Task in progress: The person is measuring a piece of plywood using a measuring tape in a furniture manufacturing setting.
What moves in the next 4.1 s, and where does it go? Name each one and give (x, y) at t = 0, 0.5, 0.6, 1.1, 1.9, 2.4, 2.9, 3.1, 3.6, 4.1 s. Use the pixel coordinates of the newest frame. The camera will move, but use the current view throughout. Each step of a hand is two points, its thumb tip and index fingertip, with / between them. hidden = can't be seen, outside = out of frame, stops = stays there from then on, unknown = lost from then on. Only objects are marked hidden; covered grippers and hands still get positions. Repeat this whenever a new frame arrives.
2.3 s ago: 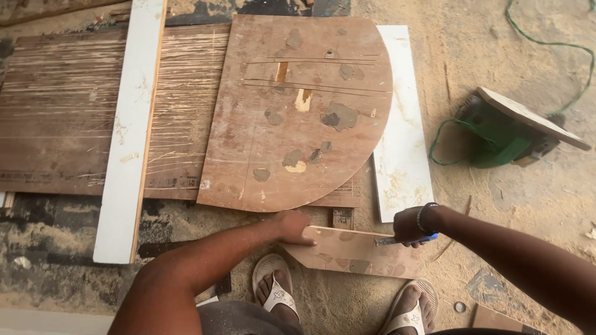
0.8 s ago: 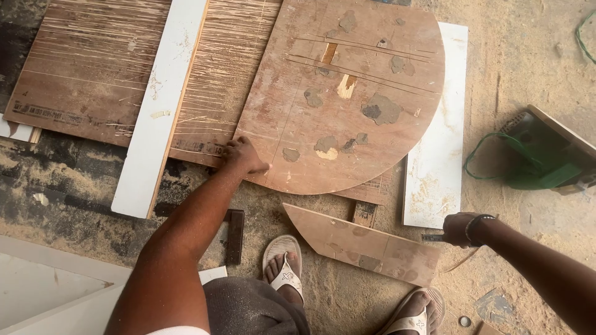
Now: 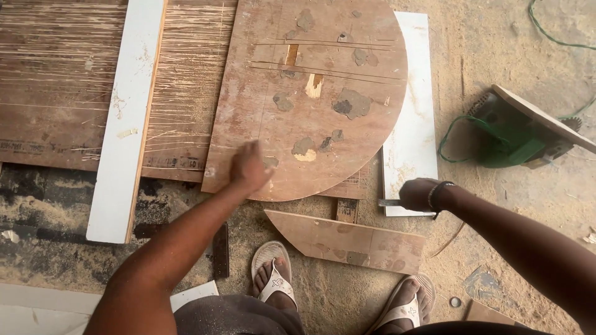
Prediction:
blue tape measure: (404, 202) (368, 172) (388, 147) (416, 86) (397, 66) (401, 68) (400, 69) (400, 74) (439, 129) (433, 129)
left hand: (273, 168)/(257, 142) (318, 165)/(315, 166) (282, 132)/(281, 133) (307, 131)/(280, 99) (310, 132)/(288, 95) (305, 124)/(286, 92) (302, 128)/(283, 94) (299, 132)/(281, 97) (291, 151)/(284, 113) (286, 153)/(284, 115)
right hand: (406, 205)/(417, 203) (361, 173)/(377, 182) (382, 149)/(389, 151) (409, 85)/(417, 91) (392, 64)/(406, 69) (397, 67)/(410, 70) (399, 68)/(407, 74) (405, 69)/(403, 77) (440, 127)/(446, 132) (427, 129)/(436, 131)

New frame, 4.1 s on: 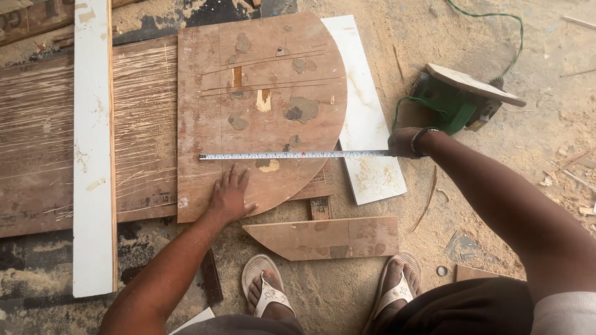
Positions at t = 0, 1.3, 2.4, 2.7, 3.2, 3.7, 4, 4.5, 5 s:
blue tape measure: (393, 153) (404, 153) (401, 152) (400, 153) (406, 154) (409, 155) (402, 152) (399, 147) (403, 161)
right hand: (388, 154)/(396, 153) (408, 153)/(414, 155) (415, 156)/(413, 153) (415, 157)/(411, 153) (415, 157)/(414, 154) (393, 155)/(400, 158) (398, 156)/(402, 155) (387, 148)/(393, 149) (395, 161)/(396, 159)

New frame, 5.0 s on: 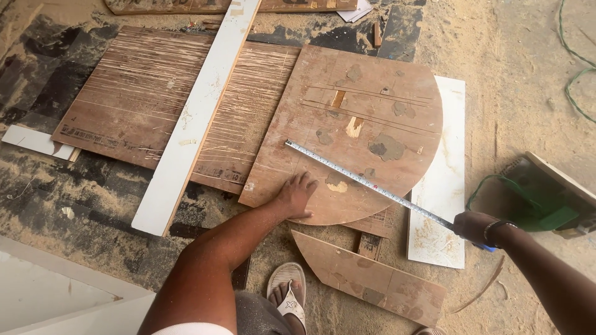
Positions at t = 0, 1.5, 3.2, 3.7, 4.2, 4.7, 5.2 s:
blue tape measure: (469, 236) (467, 242) (437, 187) (455, 227) (420, 223) (423, 234) (431, 248)
left hand: (310, 215)/(315, 179) (313, 217)/(317, 180) (331, 211)/(353, 189) (300, 203)/(302, 170) (291, 195)/(294, 179) (287, 187)/(289, 186) (288, 193)/(286, 185)
right hand: (460, 233)/(462, 231) (450, 234)/(454, 238) (499, 291)/(499, 297) (440, 222)/(446, 222) (432, 219)/(434, 218) (428, 220)/(426, 219) (466, 232)/(436, 238)

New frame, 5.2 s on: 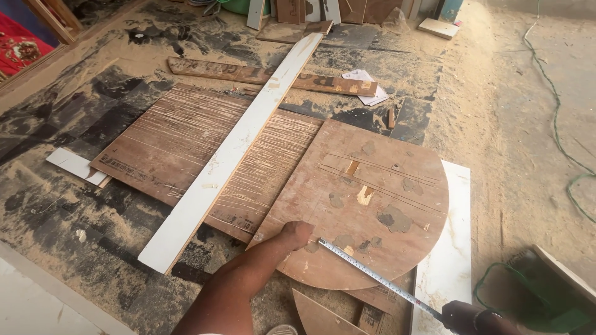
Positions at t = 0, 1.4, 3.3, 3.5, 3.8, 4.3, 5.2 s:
blue tape measure: (447, 321) outside hidden hidden hidden (406, 280) (460, 333)
left hand: (307, 241)/(306, 234) (306, 244)/(309, 239) (325, 246)/(317, 229) (323, 248)/(317, 232) (320, 247)/(317, 233) (321, 251)/(318, 243) (331, 251)/(318, 239)
right hand: (483, 307)/(452, 311) (455, 333)/(452, 334) unknown

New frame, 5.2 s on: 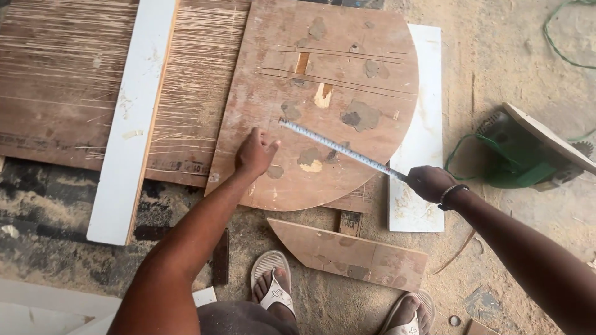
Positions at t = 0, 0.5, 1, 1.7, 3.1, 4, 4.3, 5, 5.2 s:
blue tape measure: (412, 181) (415, 175) (352, 103) (417, 91) (423, 97) (412, 126) (392, 140) (338, 203) (335, 203)
left hand: (278, 144)/(263, 134) (260, 157)/(227, 126) (268, 143)/(245, 120) (261, 140)/(245, 119) (257, 143)/(241, 122) (261, 148)/(238, 117) (253, 154)/(234, 126) (232, 160)/(226, 129) (234, 160)/(226, 129)
right hand: (408, 179)/(410, 184) (405, 161)/(404, 167) (348, 98)/(358, 113) (407, 88)/(418, 96) (419, 94)/(422, 100) (404, 123)/(418, 133) (375, 131)/(383, 144) (335, 185)/(332, 188) (333, 182)/(331, 190)

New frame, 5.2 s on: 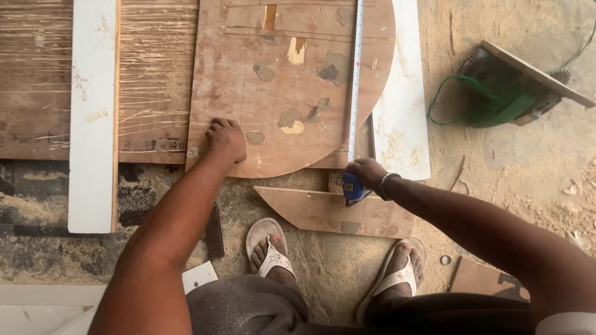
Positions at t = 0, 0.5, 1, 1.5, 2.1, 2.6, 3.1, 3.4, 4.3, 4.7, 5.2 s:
blue tape measure: (353, 186) (350, 183) (352, 183) (354, 183) (352, 204) (355, 214) (356, 212) (357, 210) (317, 214) (317, 208) (316, 209)
left hand: (238, 152)/(224, 118) (246, 155)/(225, 116) (249, 155)/(228, 116) (249, 155)/(229, 115) (250, 155)/(230, 113) stops
right hand: (349, 165)/(347, 173) (348, 162)/(347, 171) (349, 161)/(348, 170) (352, 162)/(351, 171) (352, 186)/(348, 193) (352, 186)/(347, 201) (353, 183)/(349, 198) (353, 180)/(347, 197) (316, 188)/(309, 201) (314, 184)/(309, 199) (313, 183)/(311, 197)

